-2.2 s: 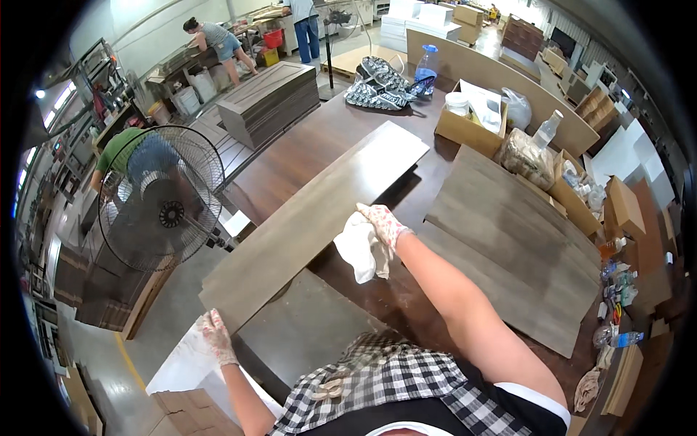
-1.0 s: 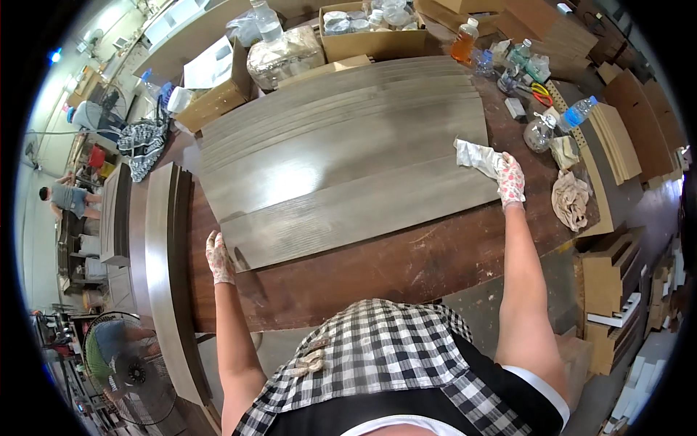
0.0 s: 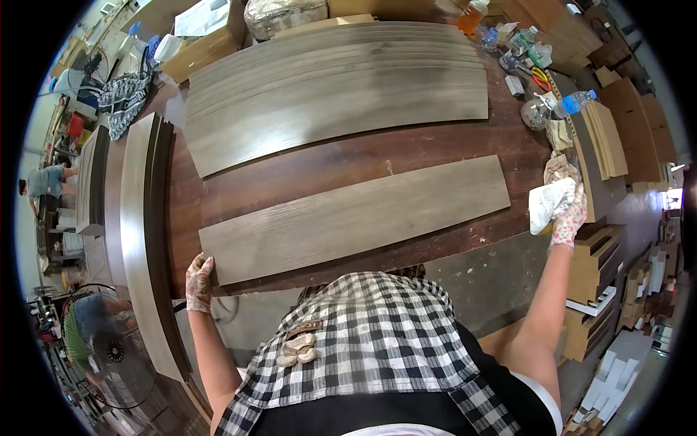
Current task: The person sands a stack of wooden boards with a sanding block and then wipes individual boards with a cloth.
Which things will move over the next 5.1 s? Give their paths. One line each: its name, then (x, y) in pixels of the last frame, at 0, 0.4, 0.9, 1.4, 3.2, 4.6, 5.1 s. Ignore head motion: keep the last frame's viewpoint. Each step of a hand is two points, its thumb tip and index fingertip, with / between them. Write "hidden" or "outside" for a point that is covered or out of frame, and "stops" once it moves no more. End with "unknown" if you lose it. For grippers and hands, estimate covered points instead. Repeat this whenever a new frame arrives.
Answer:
white wiping cloth: (550, 204) (382, 191) (335, 209) (478, 240) (205, 220) (461, 124) (469, 120)
grey wood-grain board: (362, 218) (343, 221) (352, 220) (350, 211) (140, 225) stops
left hand: (210, 257)/(212, 251) (212, 252)/(216, 245) (192, 247)/(212, 250) (182, 249)/(184, 239) (166, 345)/(153, 354) (197, 141)/(199, 141) (196, 139)/(208, 136)
right hand: (574, 187)/(571, 183) (340, 217)/(344, 180) (319, 251)/(301, 237) (472, 242)/(474, 240) (179, 196)/(186, 204) (479, 97)/(464, 95) (475, 92)/(473, 91)

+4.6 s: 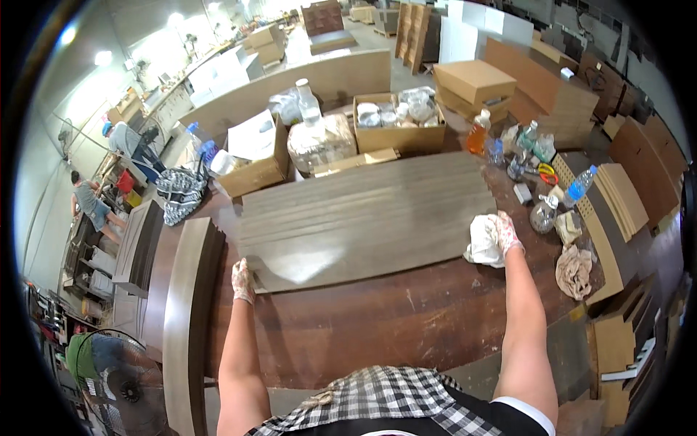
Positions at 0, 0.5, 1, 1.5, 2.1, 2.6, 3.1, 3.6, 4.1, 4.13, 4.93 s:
white wiping cloth: (485, 241) (491, 236) (501, 254) (511, 245) (533, 265) (529, 298) (527, 326) (540, 324) (564, 310) (568, 308) (435, 309)
grey wood-grain board: hidden hidden hidden hidden (384, 256) (388, 302) (389, 311) (385, 305) (380, 296) (380, 296) (376, 327)
grey wood-grain board: hidden hidden hidden hidden hidden hidden (395, 341) (411, 347) (411, 347) (411, 347) hidden
stack of grey wood-grain boards: (370, 242) (371, 246) (374, 267) (375, 273) (381, 286) (384, 315) (392, 348) (395, 357) stops
left hand: (243, 258)/(245, 257) (243, 256)/(254, 255) (240, 271)/(251, 272) (242, 265)/(252, 269) (208, 290)/(226, 284) (209, 309)/(231, 311) (233, 329)/(236, 318) (257, 329)/(243, 312) (246, 326)/(239, 312) (246, 326)/(238, 312) (255, 341)/(242, 325)
right hand: (498, 210)/(485, 211) (493, 208)/(492, 206) (500, 226)/(500, 225) (495, 224)/(505, 214) (526, 239)/(534, 222) (549, 246)/(531, 251) (545, 282)/(536, 272) (566, 276)/(564, 271) (616, 269)/(615, 253) (618, 267)/(617, 252) (386, 290)/(396, 290)

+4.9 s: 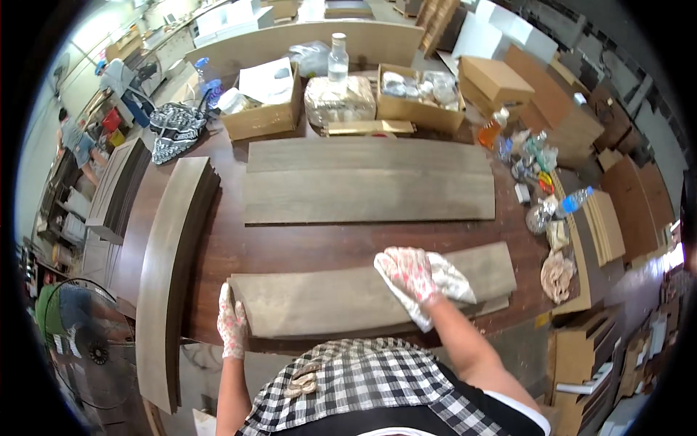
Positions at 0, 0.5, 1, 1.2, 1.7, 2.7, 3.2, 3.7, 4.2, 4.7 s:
white wiping cloth: (430, 283) (437, 301) (300, 295) (374, 303) (498, 282) (543, 289) (511, 272) (292, 294) (299, 293) (525, 278)
grey wood-grain board: (372, 296) (372, 296) (372, 296) (372, 296) (378, 292) (353, 308) (329, 314) (305, 318) (346, 311) (370, 308)
left hand: (238, 302)/(226, 284) (245, 304)/(232, 285) (222, 294)/(213, 279) (231, 293)/(218, 278) (240, 290)/(227, 273) (215, 314)/(211, 302) (237, 325)/(237, 307) (228, 314)/(238, 300) (218, 307)/(234, 303) (213, 313)/(216, 307)
right hand: (384, 259)/(393, 261) (419, 286)/(427, 262) (258, 320)/(243, 302) (338, 306)/(328, 287) (512, 245)/(512, 241) (547, 269)/(538, 265) (529, 242)/(522, 255) (282, 326)/(270, 315) (280, 331)/(268, 317) (529, 262)/(525, 257)

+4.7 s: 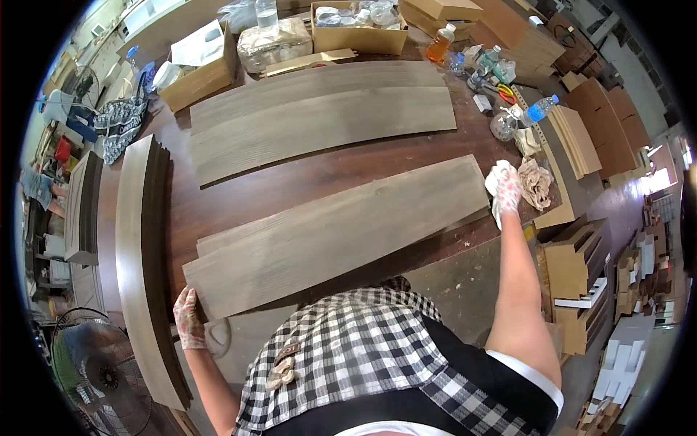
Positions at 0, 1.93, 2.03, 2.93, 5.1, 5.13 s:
white wiping cloth: (500, 185) (212, 241) (242, 260) (474, 149) (524, 195) (526, 198)
grey wood-grain board: (343, 240) (126, 258) stops
grey wood-grain board: (316, 209) (316, 209) (316, 209) (357, 213) (365, 251) (364, 251)
left hand: (190, 289)/(193, 283) (152, 336)/(136, 332) (175, 289)/(158, 280) (196, 269)/(180, 259) (199, 303)/(204, 294) (200, 304)/(204, 293)
right hand: (501, 168)/(496, 164) (197, 206)/(191, 199) (230, 254)/(218, 243) (475, 162)/(475, 162) (547, 192)/(541, 188) (554, 190)/(547, 186)

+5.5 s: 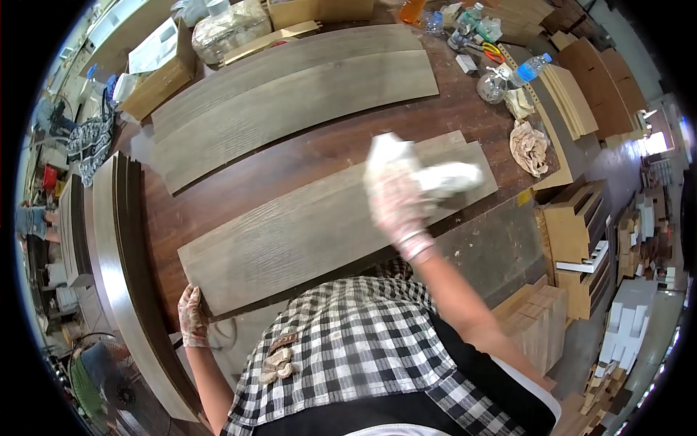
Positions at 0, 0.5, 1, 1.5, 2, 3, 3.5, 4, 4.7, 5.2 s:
white wiping cloth: (414, 172) (516, 170) (366, 259) (328, 242) (202, 320) (255, 241) (482, 138) (502, 138) (526, 131) (510, 160)
grey wood-grain board: (338, 231) (380, 218) (394, 211) (290, 213) (115, 386) (187, 271) stops
grey wood-grain board: (321, 194) (321, 194) (321, 194) (321, 194) (321, 194) (321, 194) (321, 194) (374, 201) (388, 218) (376, 229)
left hand: (195, 287)/(199, 281) (187, 288)/(189, 265) (171, 291)/(187, 285) (156, 353)/(165, 331) outside (186, 328)/(161, 328) (207, 269)/(189, 258) (196, 271)/(182, 262) (155, 294)/(134, 286) (190, 328)/(184, 310)
right hand: (384, 187)/(384, 167) (537, 177)/(530, 172) (368, 237)/(360, 216) (327, 215)/(320, 204) (157, 305)/(177, 302) (253, 237)/(245, 226) (478, 158)/(478, 152) (493, 154)/(493, 145) (531, 157)/(523, 146) (523, 175)/(516, 164)

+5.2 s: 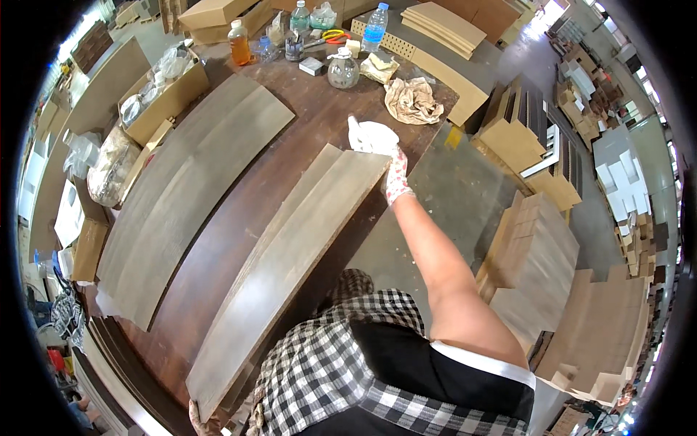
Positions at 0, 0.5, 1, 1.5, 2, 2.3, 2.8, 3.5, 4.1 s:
white wiping cloth: (372, 137) (268, 256) (324, 170) (396, 222) (336, 267) (304, 249) (312, 228) (260, 276) (177, 384)
grey wood-grain board: (283, 272) (289, 278) (286, 283) (274, 293) (239, 336) (226, 353) (246, 337) (216, 366) (180, 417)
left hand: (198, 412)/(189, 400) (199, 392)/(202, 386) (201, 391)/(205, 383) (193, 387)/(201, 379) (206, 415)/(210, 408) outside/(219, 435) (260, 404)/(246, 403) outside outside
right hand: (393, 143)/(381, 136) (281, 254)/(281, 237) (339, 191)/(335, 184) (393, 212)/(392, 212) (324, 241)/(320, 254) (284, 222)/(285, 233) (290, 195)/(286, 213) (256, 280)/(247, 274) (163, 378)/(167, 378)

